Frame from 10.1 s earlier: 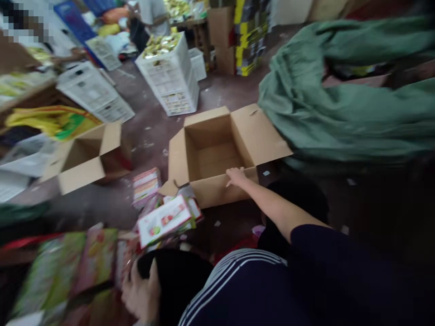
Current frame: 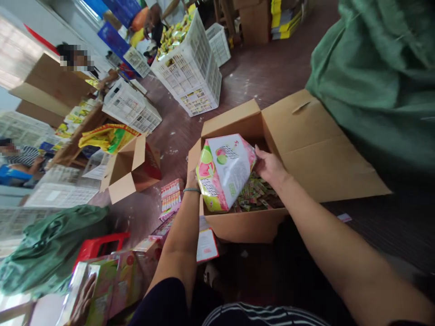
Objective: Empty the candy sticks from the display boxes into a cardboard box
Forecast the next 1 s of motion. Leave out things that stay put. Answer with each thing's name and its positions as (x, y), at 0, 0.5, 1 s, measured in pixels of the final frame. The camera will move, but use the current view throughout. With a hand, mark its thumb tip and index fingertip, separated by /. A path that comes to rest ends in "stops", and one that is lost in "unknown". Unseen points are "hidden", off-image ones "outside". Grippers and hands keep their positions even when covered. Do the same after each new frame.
green candy display box: (225, 172) (226, 163) (214, 151)
right hand: (248, 145)/(248, 153) (247, 148)/(246, 154) (228, 169)/(240, 145)

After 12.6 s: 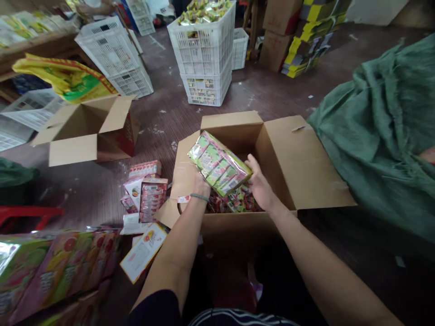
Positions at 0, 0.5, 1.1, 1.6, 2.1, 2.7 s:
green candy display box: (219, 164) (236, 169) (245, 160) (236, 161) (432, 62) hidden
right hand: (246, 170)/(251, 156) (261, 166)/(261, 155) (275, 160)/(272, 143) (264, 164)/(272, 139) outside/(426, 114) (228, 188)/(229, 189)

